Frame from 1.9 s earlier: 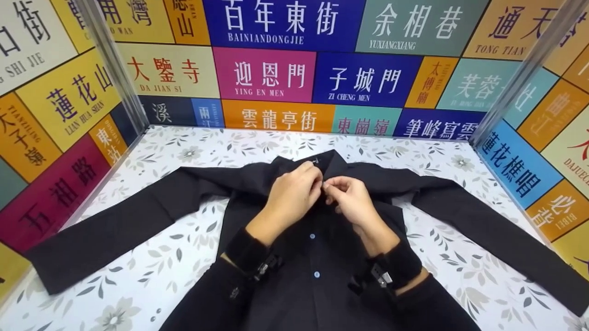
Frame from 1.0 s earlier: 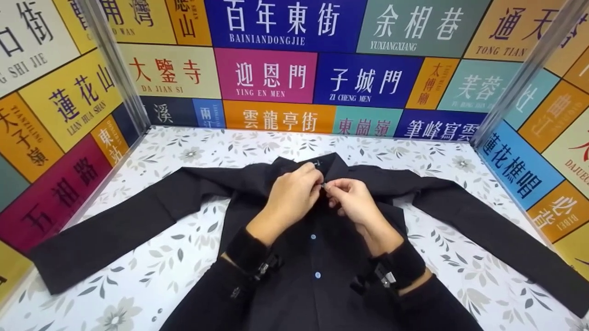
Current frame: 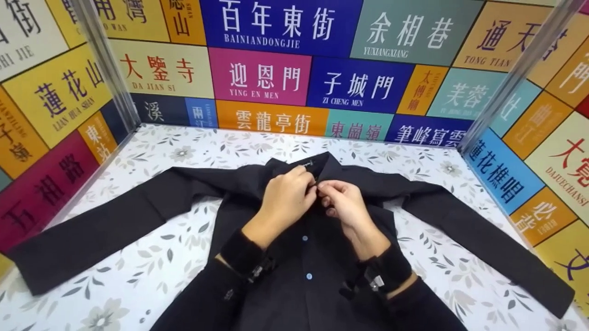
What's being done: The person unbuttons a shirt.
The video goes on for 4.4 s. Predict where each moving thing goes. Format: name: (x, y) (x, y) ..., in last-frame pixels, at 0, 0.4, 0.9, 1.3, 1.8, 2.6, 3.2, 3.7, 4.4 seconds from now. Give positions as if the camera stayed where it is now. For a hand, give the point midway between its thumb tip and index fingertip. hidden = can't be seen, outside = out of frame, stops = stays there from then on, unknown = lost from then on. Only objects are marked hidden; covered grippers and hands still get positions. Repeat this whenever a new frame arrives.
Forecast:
right hand: (324, 182) (323, 178) (327, 178) (334, 172) (330, 175) (337, 170) (319, 183) (322, 183) (325, 182)

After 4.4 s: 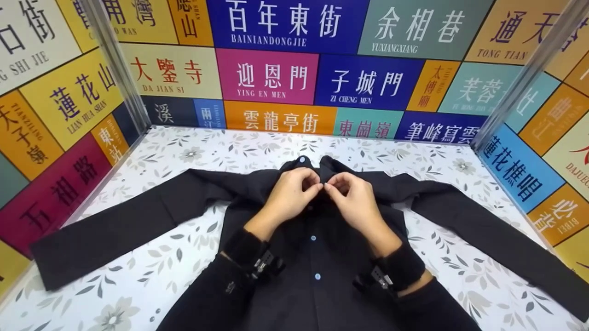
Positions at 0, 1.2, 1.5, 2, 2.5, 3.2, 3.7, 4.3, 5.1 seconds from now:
right hand: (333, 181) (330, 185) (332, 183) (341, 171) (344, 168) (331, 179) stops

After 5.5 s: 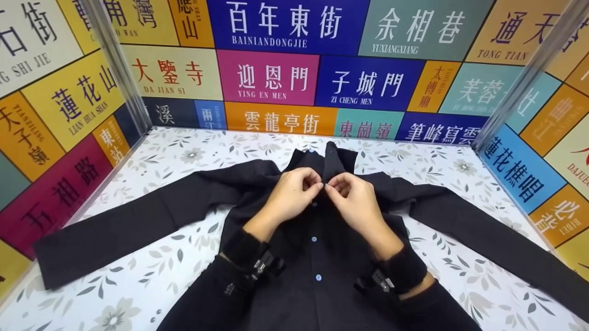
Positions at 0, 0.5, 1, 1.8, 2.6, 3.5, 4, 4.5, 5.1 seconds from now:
left hand: (326, 181) (326, 180) (328, 178) (332, 180) (328, 194) (325, 180) stops
right hand: (334, 182) (333, 181) (336, 180) (333, 186) (343, 174) (329, 179) (331, 183) (333, 180) (334, 179)

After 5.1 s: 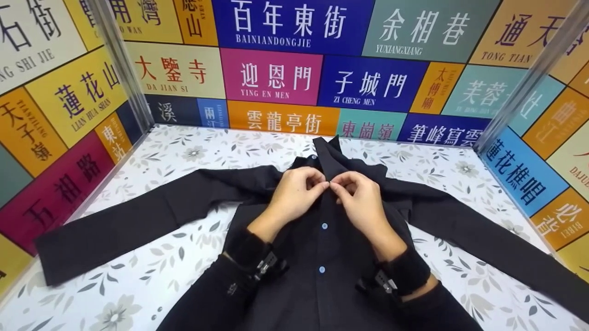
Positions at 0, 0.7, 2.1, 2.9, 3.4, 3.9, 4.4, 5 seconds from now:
left hand: (331, 179) (331, 181) (334, 192) (333, 204) (325, 181) (327, 183) stops

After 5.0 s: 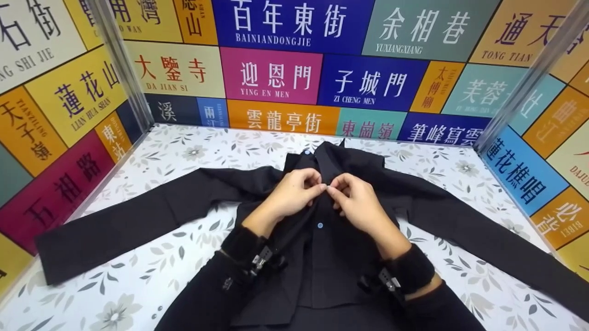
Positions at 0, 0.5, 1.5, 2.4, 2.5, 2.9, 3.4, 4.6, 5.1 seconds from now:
right hand: (336, 184) (337, 182) (336, 183) (330, 192) (329, 199) (333, 196) (343, 179) (337, 188) (339, 190)

